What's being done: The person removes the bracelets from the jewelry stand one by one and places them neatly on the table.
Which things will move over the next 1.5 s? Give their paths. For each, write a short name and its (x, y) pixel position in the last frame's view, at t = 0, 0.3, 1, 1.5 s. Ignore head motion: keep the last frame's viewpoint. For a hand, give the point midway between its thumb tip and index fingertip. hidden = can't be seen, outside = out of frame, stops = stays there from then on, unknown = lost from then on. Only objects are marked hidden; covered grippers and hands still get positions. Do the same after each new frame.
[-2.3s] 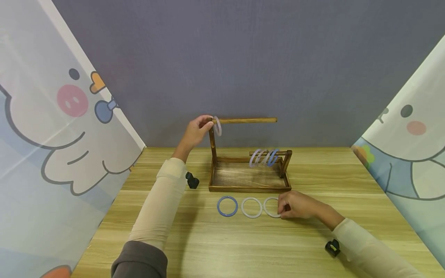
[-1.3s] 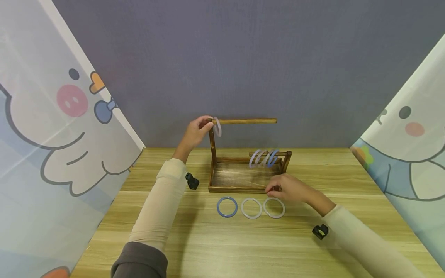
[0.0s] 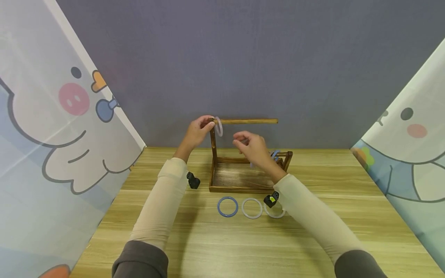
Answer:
right hand: (232, 140) (227, 133) (218, 128) unknown

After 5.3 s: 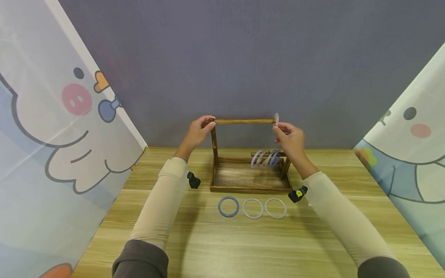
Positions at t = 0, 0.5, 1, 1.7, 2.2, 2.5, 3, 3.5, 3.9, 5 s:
pale pink bangle: (277, 122) (282, 123) (289, 128) (295, 152) (294, 178) (297, 191) (300, 205) (301, 210) stops
left hand: (214, 120) (214, 120) (214, 120) (215, 128) (216, 135) (216, 138) stops
right hand: (275, 125) (281, 126) (288, 134) (297, 164) (297, 193) (300, 208) (304, 221) (306, 227) (306, 227) (306, 218)

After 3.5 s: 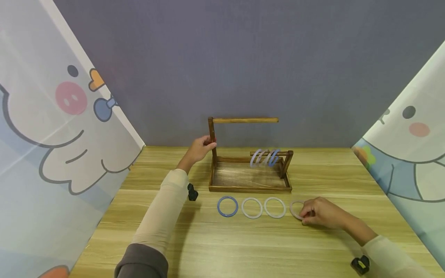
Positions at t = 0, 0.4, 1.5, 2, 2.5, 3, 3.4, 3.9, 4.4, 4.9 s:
right hand: (304, 227) (305, 227) (304, 218) (294, 196) (282, 184) (269, 174) (260, 167) (252, 166) stops

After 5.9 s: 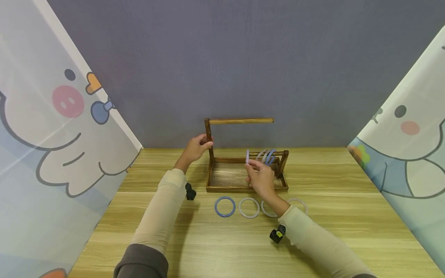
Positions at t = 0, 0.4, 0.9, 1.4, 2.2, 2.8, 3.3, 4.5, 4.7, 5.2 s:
lavender bangle: (248, 158) (245, 158) (243, 162) (238, 172) (227, 200) (223, 223) (223, 232) stops
right hand: (246, 164) (242, 164) (241, 168) (236, 181) (227, 214) (225, 237) (227, 250) (231, 251) (230, 250) (229, 231)

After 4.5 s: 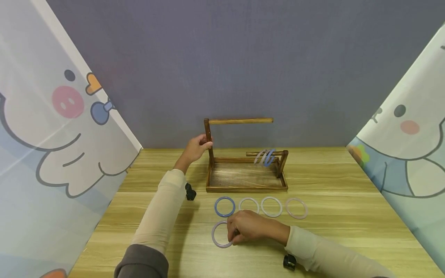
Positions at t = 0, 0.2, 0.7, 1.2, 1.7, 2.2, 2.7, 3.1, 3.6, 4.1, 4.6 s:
right hand: (231, 251) (230, 249) (229, 231) (233, 204) (246, 182) (256, 170) (255, 168) stops

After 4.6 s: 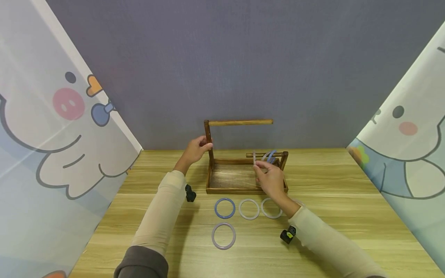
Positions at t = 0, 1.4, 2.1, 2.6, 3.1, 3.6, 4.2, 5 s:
translucent brownish-pink bangle: (254, 161) (243, 165) (246, 175) (246, 190) (247, 213) (249, 228) (252, 236) (252, 235)
right hand: (254, 166) (242, 174) (244, 187) (247, 204) (250, 228) (254, 245) (260, 255) (260, 252)

